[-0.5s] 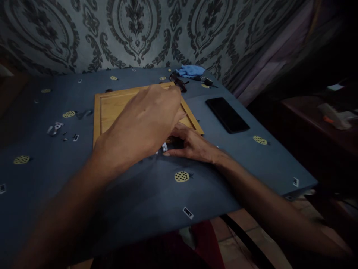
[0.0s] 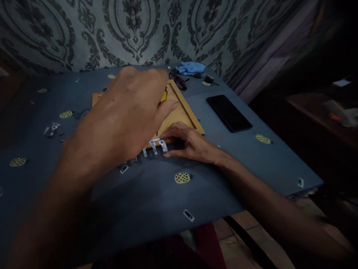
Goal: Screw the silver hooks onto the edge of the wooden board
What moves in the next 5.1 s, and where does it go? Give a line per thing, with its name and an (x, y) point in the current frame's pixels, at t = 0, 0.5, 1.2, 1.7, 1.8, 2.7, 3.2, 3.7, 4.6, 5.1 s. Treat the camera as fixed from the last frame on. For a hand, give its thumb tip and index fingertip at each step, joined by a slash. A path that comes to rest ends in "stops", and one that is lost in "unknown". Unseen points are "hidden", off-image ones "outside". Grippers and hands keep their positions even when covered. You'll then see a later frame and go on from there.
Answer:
yellow-handled screwdriver: (163, 100) (162, 102) (163, 106) (163, 108) (162, 107) (149, 98) (109, 104) (123, 118) (126, 125) (126, 125)
left hand: (171, 102)/(154, 109) (170, 106)/(155, 116) (171, 107)/(152, 117) (171, 110)/(152, 122) (171, 110)/(151, 121) (159, 103)/(137, 109) (120, 96)/(101, 103) (117, 122)/(113, 117) (65, 112)/(74, 112) (74, 123)/(79, 126)
right hand: (162, 157)/(159, 141) (164, 147)/(161, 137) (169, 136)/(164, 136) (167, 138)/(163, 137) (167, 138)/(163, 138) (168, 137)/(164, 136) (130, 206)/(153, 203) (117, 217)/(137, 206) (123, 200)/(139, 204) (123, 200)/(140, 204)

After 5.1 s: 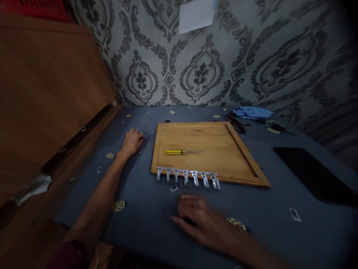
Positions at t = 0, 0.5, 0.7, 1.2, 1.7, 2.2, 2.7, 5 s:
silver metal hook: (131, 140) (131, 140) (131, 140) (131, 140) (132, 140) (132, 139) (146, 136) (199, 171)
left hand: (142, 139)/(144, 142) (148, 140)/(147, 135) (147, 140)/(145, 135) (130, 136)/(128, 138) unknown
right hand: (172, 215)/(186, 229) (172, 213)/(188, 227) (173, 212)/(189, 226) (174, 210)/(189, 225) (174, 210)/(189, 225) (174, 210)/(190, 224) (175, 209)/(192, 225) (202, 178)/(199, 184)

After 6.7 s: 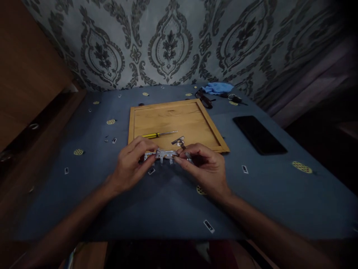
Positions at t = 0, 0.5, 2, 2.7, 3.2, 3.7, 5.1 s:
silver metal hook: (181, 144) (179, 143) (174, 150) (174, 151) (173, 154) (173, 154) (205, 156)
silver metal hook: (162, 155) (160, 158) (159, 154) (159, 155) (158, 155) (158, 155) (201, 153)
left hand: (155, 152)/(159, 151) (160, 154)/(159, 155) (158, 150)/(156, 157) (159, 152)/(154, 159) (161, 155)/(154, 158) (162, 153)/(154, 159) (188, 163)/(187, 153)
right hand: (173, 156)/(180, 158) (173, 157)/(171, 155) (168, 162)/(169, 165) (168, 163)/(169, 165) (167, 165)/(168, 166) (166, 165)/(167, 167) (199, 159)/(196, 163)

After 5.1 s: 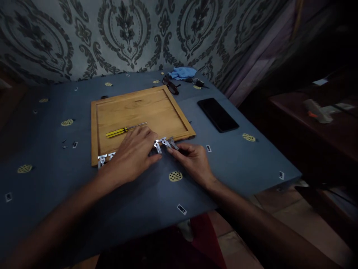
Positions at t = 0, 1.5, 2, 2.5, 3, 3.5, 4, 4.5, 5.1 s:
silver metal hook: (173, 143) (172, 143) (173, 143) (178, 141) (173, 142) (173, 140) (182, 128) (91, 119) (77, 132)
left hand: (158, 154)/(156, 144) (166, 149)/(160, 143) (167, 148)/(160, 143) (168, 150)/(161, 143) (168, 150)/(161, 143) (168, 150)/(161, 144) (172, 151)/(163, 143) (171, 150)/(165, 133) (169, 151)/(160, 144)
right hand: (167, 148)/(166, 152) (167, 145)/(171, 158) (171, 142)/(173, 157) (180, 141)/(179, 147) (177, 144)/(178, 151) (175, 144)/(176, 148) (174, 138)/(176, 141) (82, 128)/(90, 126) (165, 127)/(163, 129)

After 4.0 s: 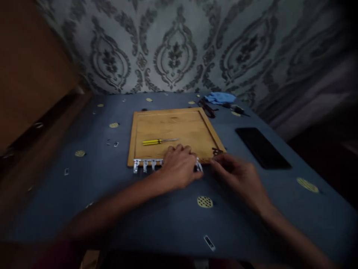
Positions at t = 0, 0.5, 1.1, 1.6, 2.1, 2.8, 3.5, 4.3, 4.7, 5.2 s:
silver metal hook: (216, 152) (131, 126) (118, 134) stops
left hand: (202, 173)/(192, 163) (202, 171)/(197, 153) (199, 172)/(190, 162) (197, 171)/(189, 163) (197, 173)/(192, 165) (198, 172)/(193, 164) (196, 178)/(188, 162) (195, 176)/(188, 163) (197, 177)/(190, 162) (202, 177)/(191, 163)
right hand: (208, 160)/(208, 164) (126, 132)/(132, 132) (201, 148)/(198, 149) (205, 173)/(198, 166) (206, 173)/(198, 170) (206, 175)/(196, 170) (205, 175)/(195, 169) stops

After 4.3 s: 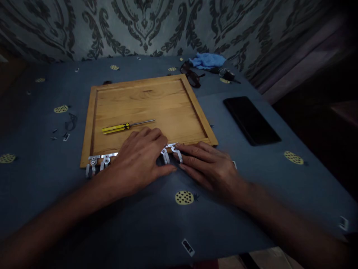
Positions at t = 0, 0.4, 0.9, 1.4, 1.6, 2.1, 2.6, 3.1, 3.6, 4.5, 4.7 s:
left hand: (174, 166)/(166, 151) (176, 167)/(168, 149) (183, 167)/(170, 150) (179, 161)/(170, 149) (178, 160)/(170, 150) (178, 161)/(171, 150) (177, 160)/(171, 150) (177, 161)/(171, 151) (177, 161)/(170, 151) (177, 162)/(169, 150) (176, 169)/(164, 150)
right hand: (181, 163)/(172, 159) (181, 163)/(174, 158) (183, 164)/(175, 158) (185, 167)/(176, 159) (185, 167)/(176, 160) (189, 165)/(178, 157) (187, 166)/(178, 159) (186, 163)/(177, 152) (186, 164)/(176, 154) (187, 165)/(175, 158) (186, 165)/(176, 157)

